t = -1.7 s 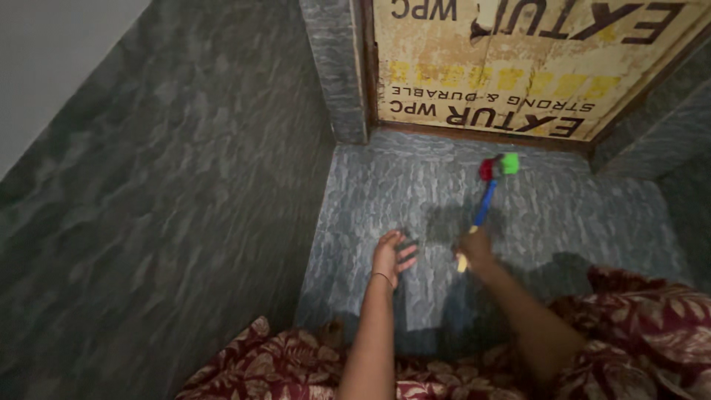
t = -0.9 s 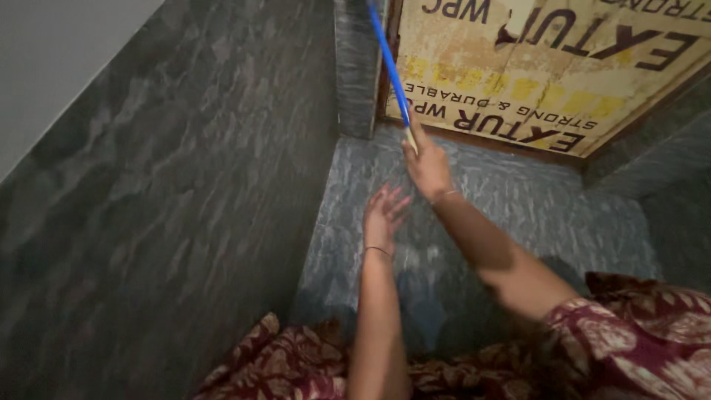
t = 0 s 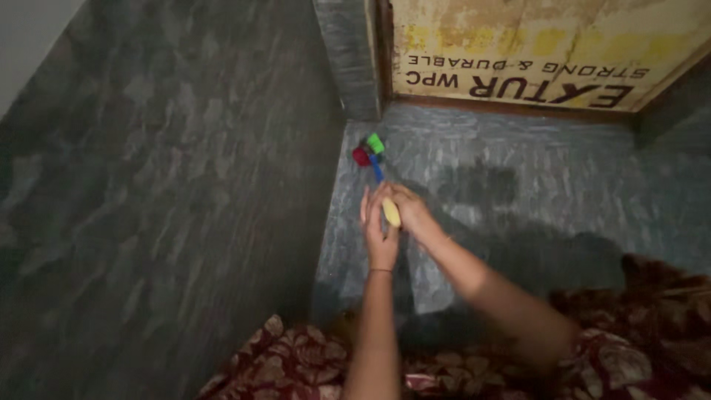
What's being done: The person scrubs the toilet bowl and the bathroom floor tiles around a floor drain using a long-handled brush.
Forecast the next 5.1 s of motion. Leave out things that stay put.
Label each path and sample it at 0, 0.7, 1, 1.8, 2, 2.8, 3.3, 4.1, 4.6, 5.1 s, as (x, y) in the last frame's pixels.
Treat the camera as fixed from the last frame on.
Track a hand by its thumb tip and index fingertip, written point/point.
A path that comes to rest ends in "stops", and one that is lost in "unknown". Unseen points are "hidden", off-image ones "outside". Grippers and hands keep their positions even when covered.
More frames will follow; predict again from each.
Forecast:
long-handled blue brush with green and red bristles: (379, 174) (410, 244) (437, 245) (476, 213) (501, 201) (503, 194) (491, 203) (475, 200) (420, 208) (531, 218)
left hand: (385, 210)/(384, 191) (420, 251)/(417, 237) (433, 245)/(426, 265) (486, 217)/(489, 215) (536, 263)/(531, 263) (550, 246)/(549, 246) (530, 286)/(519, 289) (462, 248)/(451, 262) (471, 252)/(461, 262) (457, 198)/(456, 226)
right hand: (396, 195)/(385, 190) (375, 252)/(375, 238) (402, 258)/(404, 247) (442, 214)/(449, 218) (471, 232)/(477, 231) (480, 223)/(481, 219) (474, 241)/(476, 239) (442, 234)/(441, 232) (408, 244)/(408, 242) (472, 221)/(473, 220)

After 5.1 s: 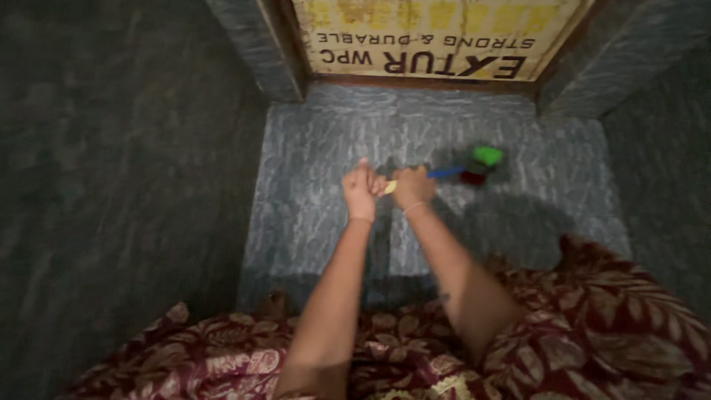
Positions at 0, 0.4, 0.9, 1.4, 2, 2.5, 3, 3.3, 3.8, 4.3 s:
long-handled blue brush with green and red bristles: (438, 174) (379, 162) (548, 192) (449, 145) (521, 143) (351, 180) (481, 154) (341, 193) (472, 158) (325, 182)
left hand: (362, 162)/(365, 188) (365, 205)/(362, 226) (465, 202)/(468, 201) (422, 205)/(420, 205) (361, 203)/(367, 202) (370, 212)/(367, 206) (361, 213)/(360, 208) (355, 213)/(353, 209) (350, 210)/(349, 205) (328, 212)/(327, 207)
right hand: (391, 184)/(393, 183) (358, 203)/(362, 204) (498, 194)/(505, 191) (426, 170)/(423, 175) (507, 155)/(497, 163) (369, 196)/(365, 192) (462, 169)/(458, 176) (371, 212)/(369, 213) (453, 177)/(451, 181) (333, 200)/(330, 195)

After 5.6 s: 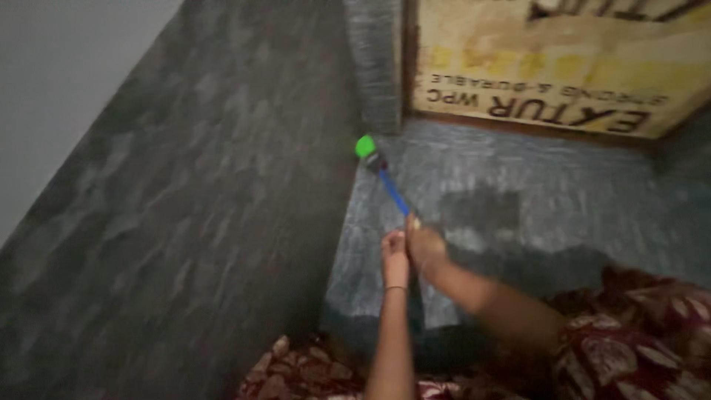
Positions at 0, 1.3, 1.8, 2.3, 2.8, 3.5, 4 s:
long-handled blue brush with green and red bristles: (393, 193) (521, 214) (469, 217) (393, 201) (492, 198) (427, 225) (566, 191)
left hand: (401, 234)/(398, 231) (447, 268)/(439, 262) (443, 264)/(435, 261) (410, 232)/(402, 221) (491, 262)/(472, 228) (464, 256)/(458, 256) (446, 242)/(449, 237)
right hand: (412, 234)/(414, 213) (528, 256)/(527, 253) (455, 254)/(467, 238) (434, 232)/(424, 222) (519, 216)/(509, 220) (441, 243)/(438, 254) (561, 206)/(552, 209)

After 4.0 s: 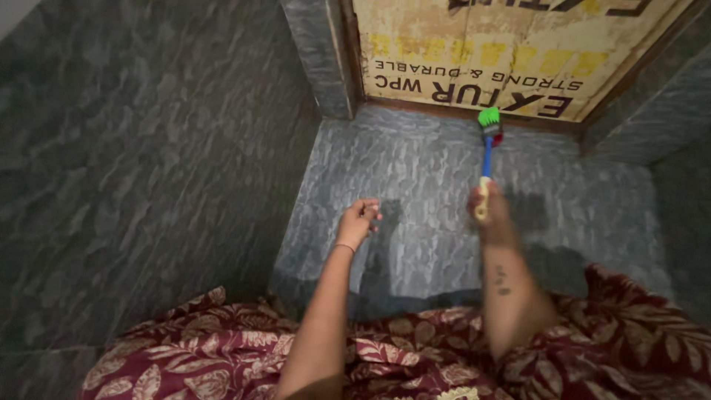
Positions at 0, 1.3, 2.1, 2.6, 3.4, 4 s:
long-handled blue brush with green and red bristles: (487, 161) (367, 189) (540, 165) (386, 167) (395, 203) (532, 215)
left hand: (372, 208)/(377, 204) (398, 221)/(387, 209) (386, 228)/(383, 217) (400, 220)/(391, 208) (399, 225)/(397, 218) (380, 230)/(379, 226)
right hand: (482, 175)/(475, 178) (383, 216)/(378, 220) (524, 178)/(511, 187) (401, 182)/(401, 190) (416, 234)/(412, 230) (515, 239)/(508, 242)

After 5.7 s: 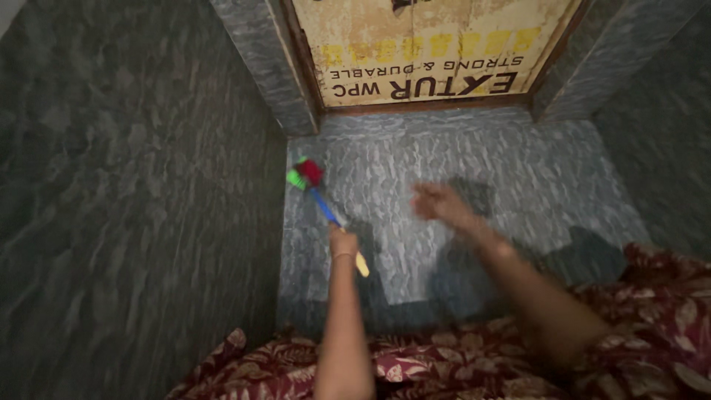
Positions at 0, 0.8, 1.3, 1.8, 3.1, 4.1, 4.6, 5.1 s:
long-handled blue brush with green and red bristles: (328, 212) (375, 191) (365, 185) (481, 171) (458, 188) (395, 217) (506, 179) (408, 173)
left hand: (349, 233)/(336, 219) (377, 233)/(365, 217) (359, 195)/(365, 203) (418, 207)/(431, 212) (394, 225)/(395, 226) (406, 235)/(399, 234) (381, 237)/(378, 235) (366, 238)/(366, 236)
right hand: (416, 196)/(409, 187) (489, 168)/(479, 163) (407, 195)/(396, 202) (476, 177)/(467, 181) (452, 212)/(449, 233) (421, 245)/(423, 254) (499, 211)/(501, 219) (415, 201)/(417, 206)

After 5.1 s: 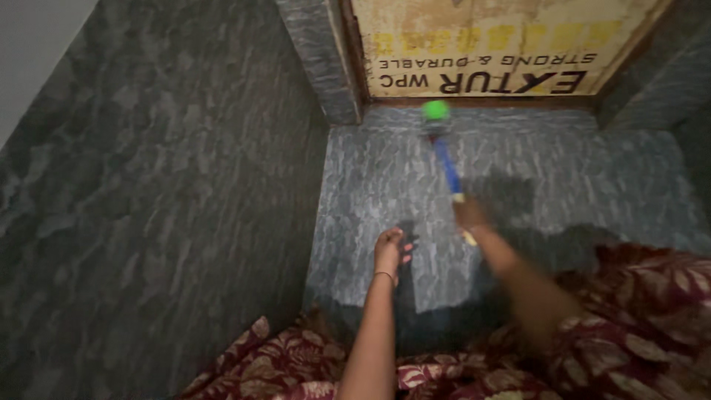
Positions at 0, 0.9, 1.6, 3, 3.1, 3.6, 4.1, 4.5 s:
long-handled blue brush with green and red bristles: (450, 172) (370, 162) (343, 198) (339, 199) (339, 166) (271, 390) (310, 252) (281, 383)
left hand: (400, 234)/(400, 231) (383, 184)/(391, 186) (366, 223)/(361, 223) (329, 308)/(326, 308) (329, 307)/(326, 307) (324, 338)/(324, 335) outside/(325, 399) outside
right hand: (453, 201)/(455, 207) (391, 189)/(387, 180) (358, 232)/(355, 223) (389, 159)/(368, 156) (381, 141)/(360, 142) (296, 356)/(279, 364) (334, 225)/(328, 220) (302, 359)/(293, 351)

